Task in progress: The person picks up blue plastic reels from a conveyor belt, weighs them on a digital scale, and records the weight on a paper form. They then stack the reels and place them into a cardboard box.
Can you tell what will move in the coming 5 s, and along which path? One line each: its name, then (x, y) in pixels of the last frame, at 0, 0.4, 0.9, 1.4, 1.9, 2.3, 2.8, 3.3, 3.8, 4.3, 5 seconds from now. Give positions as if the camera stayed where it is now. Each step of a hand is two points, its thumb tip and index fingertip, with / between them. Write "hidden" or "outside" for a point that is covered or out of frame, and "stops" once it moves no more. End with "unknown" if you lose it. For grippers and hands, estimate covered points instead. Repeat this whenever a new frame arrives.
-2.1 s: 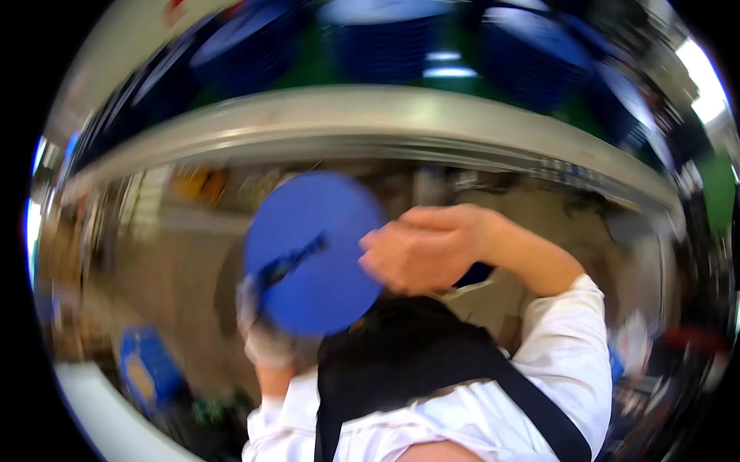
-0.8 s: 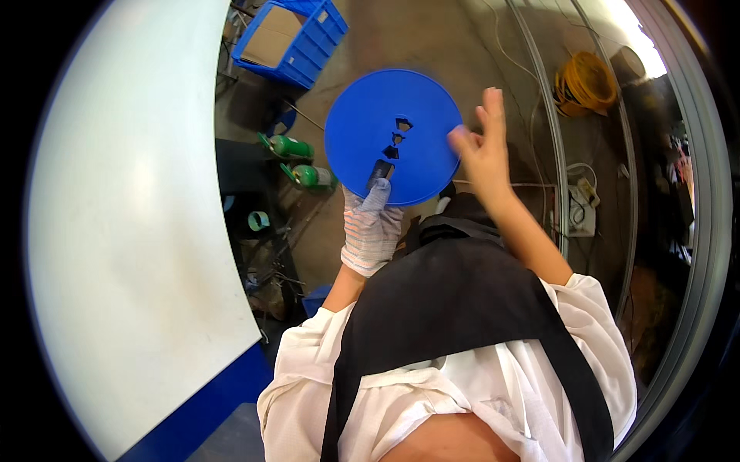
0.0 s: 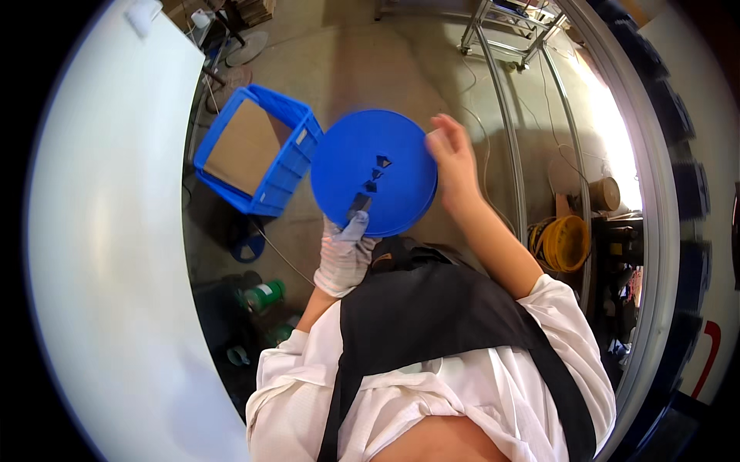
blue plastic reel disc: (375, 173) (295, 53) (266, 39) (251, 33) (263, 12) outside outside outside outside outside outside
left hand: (363, 211)/(355, 186) (287, 66)/(278, 63) (287, 150)/(283, 159) (253, 36)/(250, 42) (264, 11)/(259, 18) outside outside outside outside outside outside
right hand: (429, 136)/(442, 116) (489, 99)/(484, 100) outside (391, 11)/(393, 16) outside outside outside outside outside outside outside

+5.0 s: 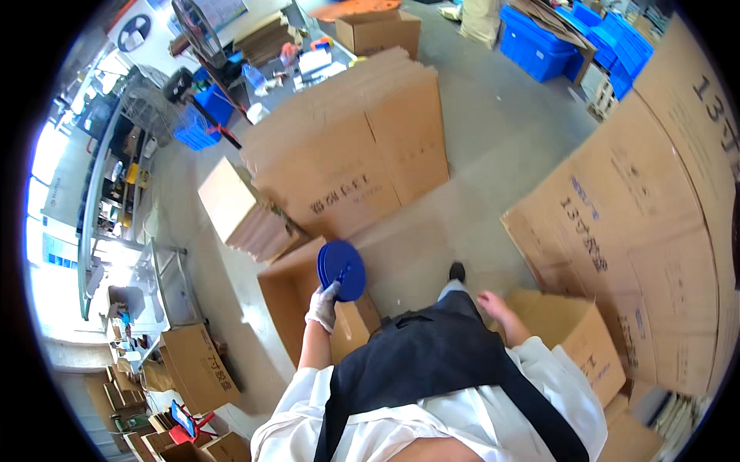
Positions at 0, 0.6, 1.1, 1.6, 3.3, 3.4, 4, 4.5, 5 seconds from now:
blue plastic reel disc: (342, 271) (396, 136) (441, 36) (412, 28) (293, 98) stops
blue plastic reel disc: hidden hidden (441, 27) (443, 20) (290, 107) stops
left hand: (338, 283)/(338, 278) (403, 141)/(397, 138) (450, 43)/(449, 43) (431, 28)/(428, 31) (305, 95)/(301, 99) stops
right hand: (477, 299)/(477, 294) (451, 125)/(448, 123) (452, 51)/(451, 45) (452, 31)/(450, 28) (306, 103)/(304, 106) (307, 103)/(306, 107) (327, 84)/(320, 88) (337, 82)/(329, 85) (300, 104)/(299, 104)

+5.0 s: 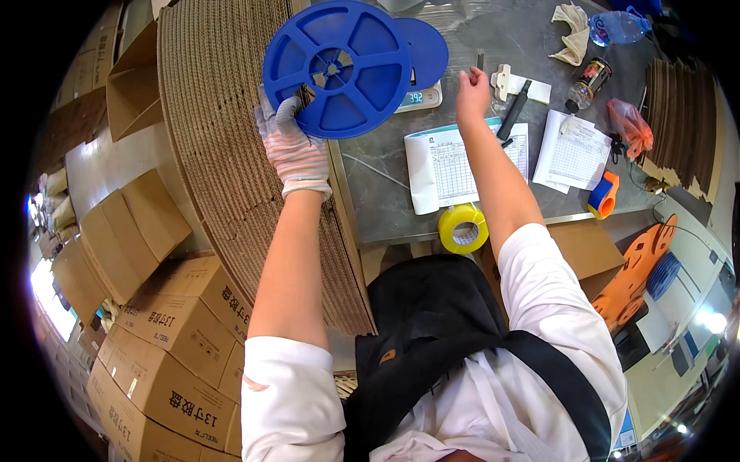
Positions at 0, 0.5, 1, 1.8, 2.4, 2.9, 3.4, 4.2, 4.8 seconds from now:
blue plastic reel disc: (336, 69) (338, 69) (337, 72) (330, 73) (338, 72) (328, 69) (341, 65) (321, 83) (412, 324)
blue plastic reel disc: (417, 53) (417, 53) (417, 53) (417, 53) (391, 32) (404, 40) (409, 30) (487, 204) (432, 366)
white digital scale: (421, 94) (421, 94) (410, 70) (401, 72) hidden hidden hidden (466, 202) (442, 367)
left hand: (321, 106)/(295, 96) (324, 107)/(300, 100) (319, 109)/(299, 101) (313, 110)/(299, 102) (324, 109)/(300, 102) (309, 108)/(290, 98) (311, 104)/(297, 92) (296, 115)/(283, 107) (416, 345)/(399, 335)
right hand: (460, 73)/(469, 70) (451, 88)/(449, 92) (427, 76)/(418, 78) (416, 87)/(435, 76) (397, 85)/(406, 82) (375, 76)/(400, 69) (372, 70)/(389, 66) (486, 218)/(493, 200) (458, 371)/(463, 358)

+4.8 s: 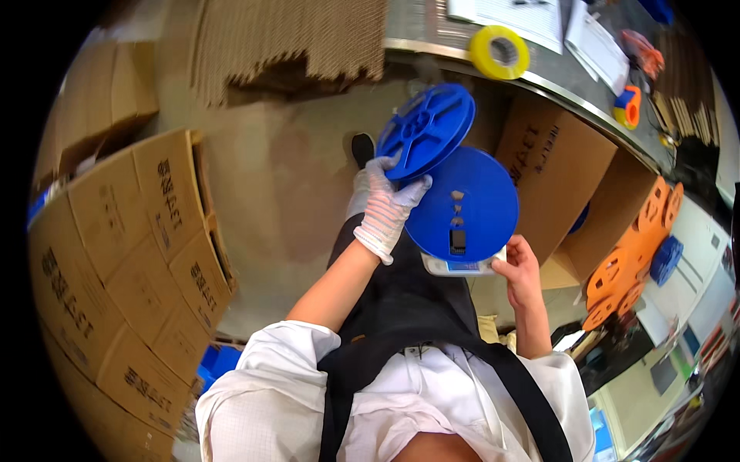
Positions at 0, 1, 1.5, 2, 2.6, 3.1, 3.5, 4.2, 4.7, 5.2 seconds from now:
blue plastic reel disc: (425, 131) (258, 224) (233, 196) (240, 209) (248, 213) (239, 217) (254, 210) (291, 131) stops
blue plastic reel disc: (460, 204) (234, 206) (211, 212) (214, 224) (219, 218) (212, 223) (222, 214) (229, 213) (229, 209) (232, 207)
white digital scale: (462, 248) (306, 137) (299, 133) (298, 135) (287, 159) stops
left hand: (426, 180)/(395, 161) (244, 228)/(247, 219) (227, 222)/(224, 214) (229, 235)/(226, 226) (230, 236)/(225, 231) (228, 242)/(225, 238) (233, 235)/(230, 229) stops
right hand: (489, 262)/(496, 239) (324, 147)/(326, 140) (313, 141)/(316, 135) (318, 144)/(321, 138) (277, 201)/(270, 203) (282, 198)/(279, 204) (280, 197)/(276, 198) (312, 124)/(312, 125) (330, 122)/(335, 123) (345, 126)/(349, 132)

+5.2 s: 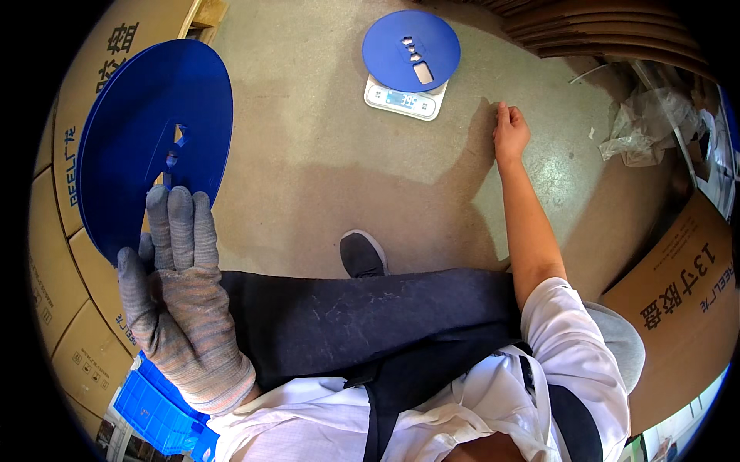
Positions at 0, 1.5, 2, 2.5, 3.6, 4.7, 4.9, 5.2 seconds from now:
blue plastic reel disc: (410, 51) (410, 51) (410, 51) (410, 51) (512, 126) (191, 426) (182, 415) (182, 368)
blue plastic reel disc: (156, 148) (255, 159) (267, 158) (311, 96) (484, 95) (203, 430) (191, 418) (187, 371)
white digital scale: (406, 87) (406, 87) (406, 87) (406, 87) (461, 168) (180, 422) (170, 400) (172, 350)
left hand: (130, 254)/(144, 207) (219, 177)/(215, 165) (240, 176)/(230, 171) (265, 113)/(269, 106) (460, 106)/(427, 89) (213, 446)/(215, 433) (199, 432)/(200, 419) (193, 379)/(193, 372)
right hand: (501, 104)/(498, 118) (497, 106)/(495, 118) (495, 105)/(494, 118) (480, 92)/(478, 98) (555, 92)/(551, 88) (175, 400)/(186, 400) (163, 381)/(173, 381) (175, 333)/(182, 329)

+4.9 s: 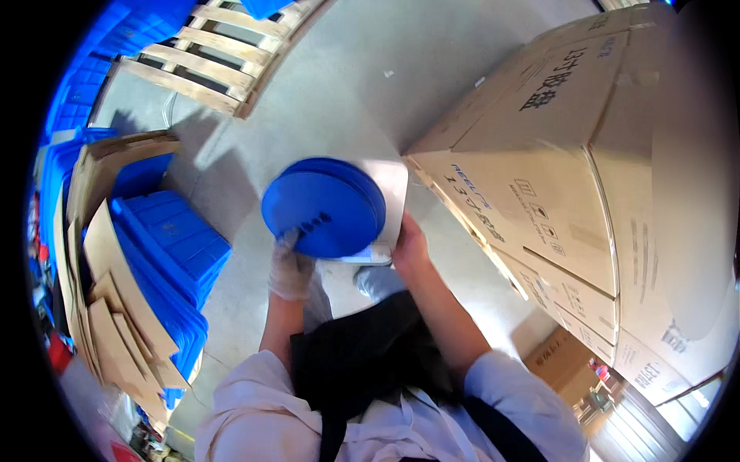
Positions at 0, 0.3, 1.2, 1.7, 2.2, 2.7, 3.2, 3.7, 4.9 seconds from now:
blue plastic reel disc: (335, 203) (348, 134) (393, 99) (377, 80) (360, 40) (362, 48) (370, 55) (371, 61) (415, 99)
blue plastic reel disc: (320, 214) (339, 133) (387, 92) (371, 69) (343, 29) (343, 34) (351, 40) (358, 51) (348, 39)
white digital scale: (379, 210) (380, 129) (408, 102) (399, 103) stops
left hand: (297, 232)/(302, 211) (320, 130)/(324, 121) (380, 82)/(384, 86) (364, 59)/(368, 65) (334, 47)/(335, 32) (329, 33)/(330, 33) (332, 42)/(335, 37) (336, 53)/(340, 46) (334, 39)/(333, 37)
right hand: (405, 212)/(386, 207) (397, 158)/(388, 155) (421, 114)/(414, 116) (399, 133)/(404, 132) (402, 131)/(405, 132) (396, 132)/(403, 134) (417, 124)/(415, 124) (382, 86)/(372, 79) (423, 118)/(422, 117)

